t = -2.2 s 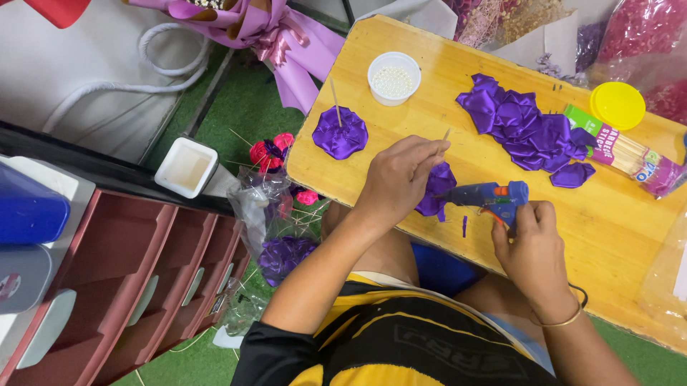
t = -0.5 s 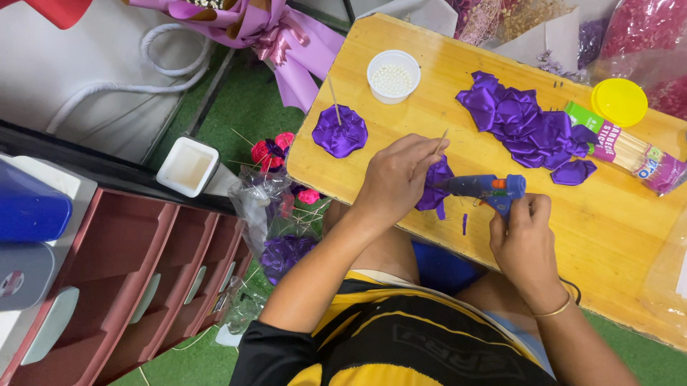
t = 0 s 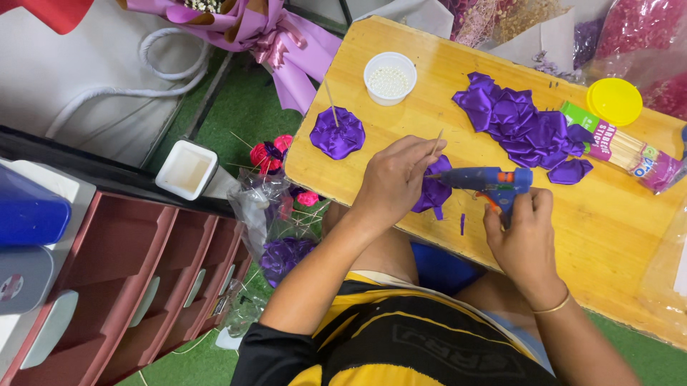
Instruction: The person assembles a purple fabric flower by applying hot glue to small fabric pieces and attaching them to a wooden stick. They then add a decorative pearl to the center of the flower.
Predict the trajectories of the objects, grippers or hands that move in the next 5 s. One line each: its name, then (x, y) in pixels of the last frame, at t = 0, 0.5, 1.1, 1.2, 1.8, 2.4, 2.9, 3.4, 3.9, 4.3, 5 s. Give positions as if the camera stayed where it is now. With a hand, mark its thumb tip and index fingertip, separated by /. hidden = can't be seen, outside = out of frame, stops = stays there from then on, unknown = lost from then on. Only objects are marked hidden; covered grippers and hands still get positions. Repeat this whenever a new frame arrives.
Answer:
right hand: (490, 211)/(511, 205) (500, 216)/(513, 204) (492, 219)/(508, 216) (496, 219)/(508, 216) (491, 214)/(516, 215) (501, 224)/(518, 216) (496, 217)/(520, 213) (503, 222)/(517, 216) (492, 217)/(517, 214) (501, 220)/(516, 215) (499, 213)/(517, 206)

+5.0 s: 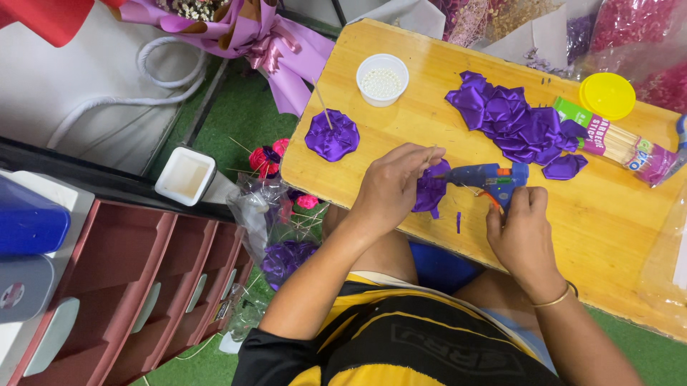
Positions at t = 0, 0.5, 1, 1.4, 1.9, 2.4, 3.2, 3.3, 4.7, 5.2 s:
blue hot glue gun: (496, 180) (496, 181) (491, 185) (488, 187) (496, 188) (549, 203) (567, 213) (565, 211) (652, 226) (643, 222)
purple fabric flower on a stick: (429, 187) (430, 188) (430, 188) (431, 190) (431, 190) (419, 167) (386, 145) (386, 145) (386, 145) (378, 131)
purple fabric flower on a stick: (332, 135) (332, 135) (332, 135) (332, 135) (332, 135) (332, 135) (332, 135) (335, 135) (271, 179) (271, 179)
left hand: (420, 164)/(442, 152) (417, 164)/(442, 153) (428, 163)/(447, 150) (430, 161)/(446, 148) (432, 157)/(442, 146) (413, 139)/(423, 128) (329, 122)/(322, 105) (317, 111)/(323, 103) (250, 149)/(251, 142) (366, 105)/(371, 98)
right hand: (494, 211)/(512, 203) (493, 211)/(511, 202) (493, 213)/(509, 205) (495, 212)/(508, 204) (478, 217)/(512, 210) (522, 224)/(544, 230) (544, 227)/(553, 232) (542, 228)/(551, 234) (621, 237)/(631, 247) (611, 232)/(621, 242)

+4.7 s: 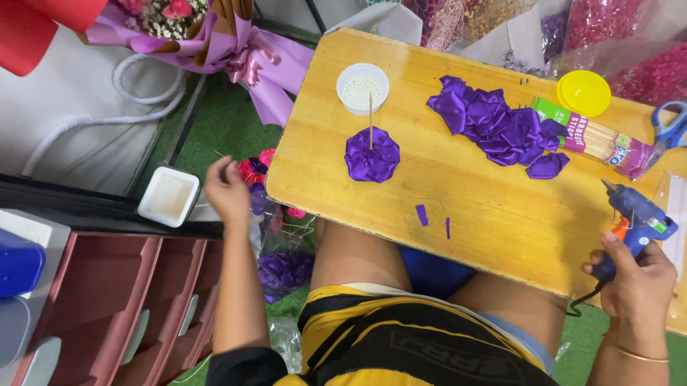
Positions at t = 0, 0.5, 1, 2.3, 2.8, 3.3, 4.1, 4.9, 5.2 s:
blue hot glue gun: (638, 220) (628, 215) (630, 213) (586, 227) (577, 235) (566, 236) (566, 234) (562, 263) (562, 247)
purple fabric flower on a stick: (371, 154) (363, 141) (337, 136) stops
left hand: (234, 165)/(234, 158) (349, 116)/(353, 109) (289, 119)/(269, 98) (303, 342)/(304, 339) unknown
right hand: (608, 232)/(619, 242) (598, 228)/(609, 237) (601, 228)/(611, 234) (576, 251)/(579, 246) (562, 263)/(596, 253) (644, 299)/(654, 292) (637, 285)/(656, 282) (650, 302)/(670, 305) (572, 297)/(586, 285)

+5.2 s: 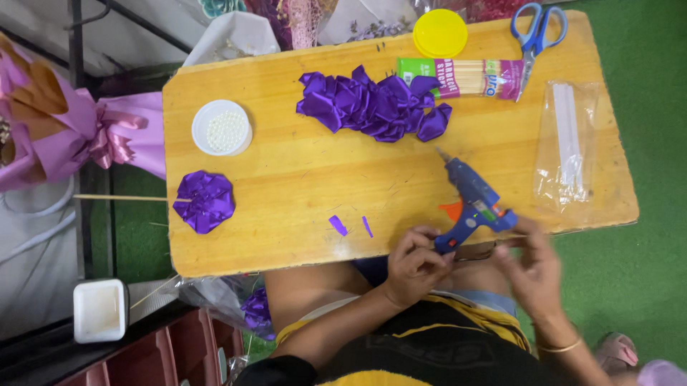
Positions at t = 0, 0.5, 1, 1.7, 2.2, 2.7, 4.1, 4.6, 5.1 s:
blue hot glue gun: (476, 200) (514, 169) (502, 181) (496, 176) (487, 180) (439, 206) (432, 208) (429, 204) (453, 190)
purple fabric petal: hidden hidden hidden hidden (332, 169) (341, 207) (351, 218) (353, 222) (356, 229)
pile of purple fabric petals: (372, 105) (372, 105) (376, 113) (376, 119) (371, 126) stops
left hand: (451, 255)/(440, 263) (392, 251)/(396, 248) (371, 96)/(349, 70) (333, 145)/(339, 121) (327, 176)/(317, 159) (336, 216)/(337, 205) (344, 226)/(346, 215) (348, 229)/(352, 219) (348, 234)/(354, 225)
right hand: (499, 246)/(508, 228) (519, 191)/(507, 191) (508, 193)/(491, 195) (506, 189)/(487, 190) (462, 201)/(482, 201) (433, 225)/(455, 229) (439, 221)/(456, 220) (443, 216)/(464, 222) (452, 206)/(472, 201)

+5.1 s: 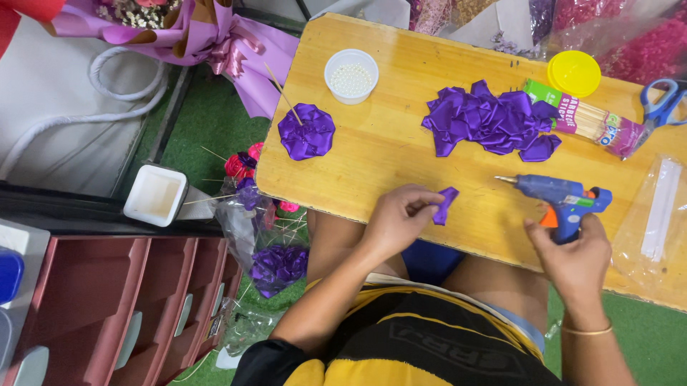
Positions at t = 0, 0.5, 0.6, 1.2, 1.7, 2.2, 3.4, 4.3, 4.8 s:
blue hot glue gun: (561, 198) (560, 208) (561, 210) (553, 221) stops
purple fabric petal: (443, 205) (415, 199) (412, 200) (403, 207) (406, 206) (373, 210) (369, 216) (376, 225) (374, 225)
wooden skewer stick: hidden hidden hidden hidden hidden hidden (436, 219) (428, 229) (447, 241)
pile of purple fabric petals: (492, 121) (492, 121) (492, 121) (458, 119) (445, 120) stops
left hand: (433, 207)/(443, 201) (405, 204)/(413, 198) (403, 204)/(410, 198) (397, 212)/(402, 201) (398, 211)/(402, 202) (367, 216)/(369, 206) (361, 229)/(363, 211) (387, 259)/(360, 215) (379, 243)/(355, 210)
right hand: (533, 222)/(554, 225) (540, 228)/(569, 241) (539, 224)/(573, 246) (512, 143)/(498, 117) (535, 130)/(523, 115) (543, 128)/(555, 128) (406, 229)/(396, 229) (385, 243)/(387, 244) (394, 252)/(386, 258)

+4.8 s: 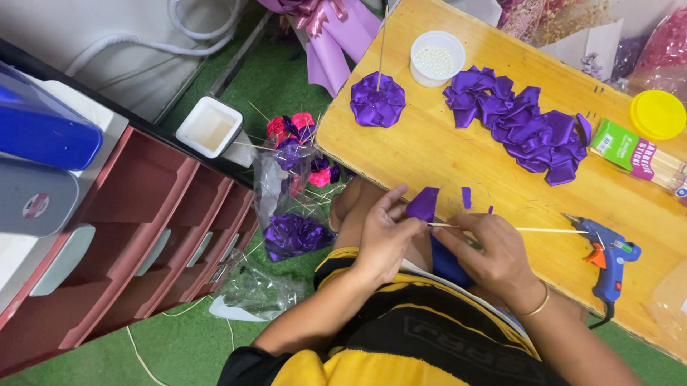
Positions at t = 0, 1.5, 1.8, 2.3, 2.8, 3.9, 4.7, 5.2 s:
purple fabric petal: (423, 205) (414, 210) (412, 213) (416, 215) (419, 211) (429, 213) (434, 220) (418, 209)
wooden skewer stick: (510, 228) (466, 231) (465, 235) (462, 237) (459, 242) (451, 239) (452, 248) (436, 223)
left hand: (426, 221)/(405, 187) (424, 237)/(412, 212) (425, 239)/(413, 214) (426, 231)/(415, 215) (429, 230)/(408, 213) (438, 231)/(426, 201) (443, 235)/(439, 220) (429, 219)/(425, 210)
right hand: (451, 227)/(439, 232) (429, 221)/(425, 225) (429, 226)/(427, 229) (434, 225)/(428, 228) (442, 226)/(431, 231) (452, 231)/(439, 235) (453, 235)/(441, 241) (433, 229)/(428, 230)

